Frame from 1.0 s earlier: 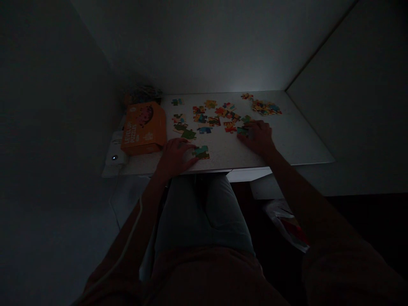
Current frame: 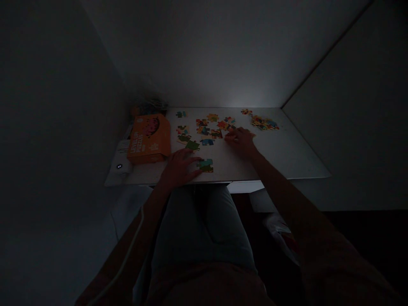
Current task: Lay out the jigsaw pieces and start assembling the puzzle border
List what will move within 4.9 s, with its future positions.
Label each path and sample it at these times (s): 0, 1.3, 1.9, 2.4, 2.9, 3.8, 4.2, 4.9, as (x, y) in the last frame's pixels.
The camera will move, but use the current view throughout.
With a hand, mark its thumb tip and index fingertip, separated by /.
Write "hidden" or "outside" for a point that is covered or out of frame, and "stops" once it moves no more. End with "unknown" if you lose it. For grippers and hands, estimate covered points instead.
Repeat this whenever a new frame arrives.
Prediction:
teal and green jigsaw edge piece: (205, 165) (205, 165) (205, 165) (205, 165) (205, 165) (208, 174) (213, 170) (222, 167)
blue and orange jigsaw piece: (203, 131) (219, 151) (218, 150) (218, 152) (201, 161) stops
left hand: (200, 171)/(200, 160) (201, 175)/(201, 162) (201, 173)/(199, 159) (202, 173)/(198, 158) (200, 170)/(196, 153) stops
right hand: (225, 138)/(226, 136) (220, 156)/(222, 149) (222, 153)/(226, 150) (223, 153)/(226, 150) (207, 163)/(210, 160) (205, 156)/(208, 155) (213, 172)/(215, 161) (219, 172)/(221, 159)

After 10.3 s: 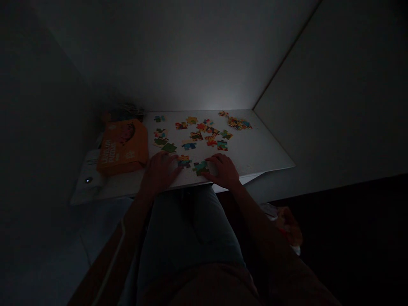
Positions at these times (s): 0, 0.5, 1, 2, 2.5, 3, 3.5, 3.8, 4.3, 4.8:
teal and red jigsaw corner piece: (222, 145) (222, 146) (194, 172) (186, 174) (186, 174) (186, 174) (185, 175) stops
left hand: (180, 167)/(176, 156) (180, 169)/(174, 154) (175, 164)/(176, 155) (182, 173)/(180, 158) (184, 174)/(180, 158) (184, 173)/(179, 157) (184, 172)/(179, 157) (185, 172)/(179, 157) (183, 172)/(179, 157) (181, 170)/(178, 156)
right hand: (201, 173)/(205, 160) (220, 150)/(225, 143) (192, 180)/(194, 166) (188, 186)/(183, 168) (187, 185)/(185, 167) (199, 176)/(199, 164) (195, 179)/(195, 165) (193, 179)/(195, 165) (199, 166)/(198, 158) (217, 151)/(220, 144)

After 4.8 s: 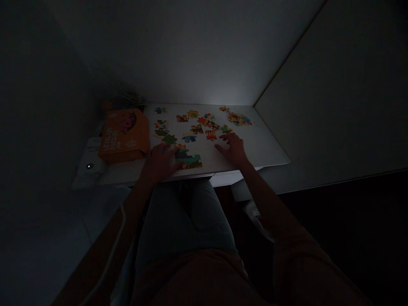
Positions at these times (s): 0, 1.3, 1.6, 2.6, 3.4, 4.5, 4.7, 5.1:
olive green jigsaw edge piece: (226, 129) (229, 130) (212, 147) (206, 157) (203, 160) stops
left hand: (180, 162)/(178, 148) (182, 161)/(175, 146) (183, 162)/(175, 146) (184, 162)/(176, 147) (184, 162)/(176, 147) (183, 163)/(176, 146) (184, 162)/(172, 144) (183, 161)/(167, 143)
right hand: (216, 145)/(219, 138) (231, 130)/(232, 128) (218, 143)/(215, 138) (209, 157)/(214, 157) (204, 162)/(202, 154) (206, 158)/(206, 153) stops

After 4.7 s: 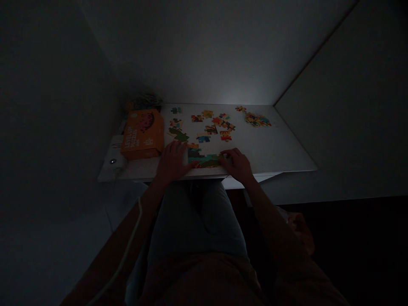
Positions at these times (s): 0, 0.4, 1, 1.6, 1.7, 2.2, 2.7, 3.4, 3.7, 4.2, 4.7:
yellow jigsaw piece: (207, 114) (207, 114) (207, 114) (207, 114) (207, 114) (207, 114) (206, 116) (235, 140) (237, 143) (226, 153) (222, 156)
right hand: (220, 159)/(221, 154) (220, 159)/(220, 154) (221, 157)/(222, 153) (222, 157)/(222, 153) (222, 156)/(222, 153) (215, 134)/(216, 129) (205, 121)/(209, 113) (238, 139)/(244, 141) (239, 143)/(241, 137) (231, 151)/(235, 147) (225, 154)/(227, 151)

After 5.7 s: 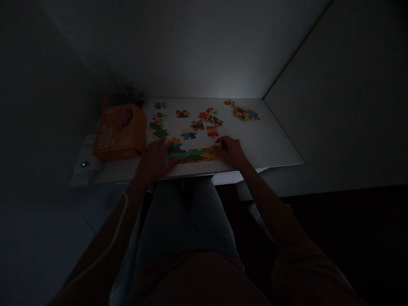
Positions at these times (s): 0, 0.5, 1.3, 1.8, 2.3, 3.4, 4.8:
pale blue and green jigsaw piece: (160, 105) (160, 105) (160, 105) (163, 106) (222, 116) (227, 121) (230, 121)
right hand: (214, 146)/(215, 144) (213, 148)/(213, 148) (170, 110)/(169, 106) (166, 106)/(170, 103) (225, 113)/(230, 114) (226, 122)/(229, 118) (223, 121)/(221, 120)

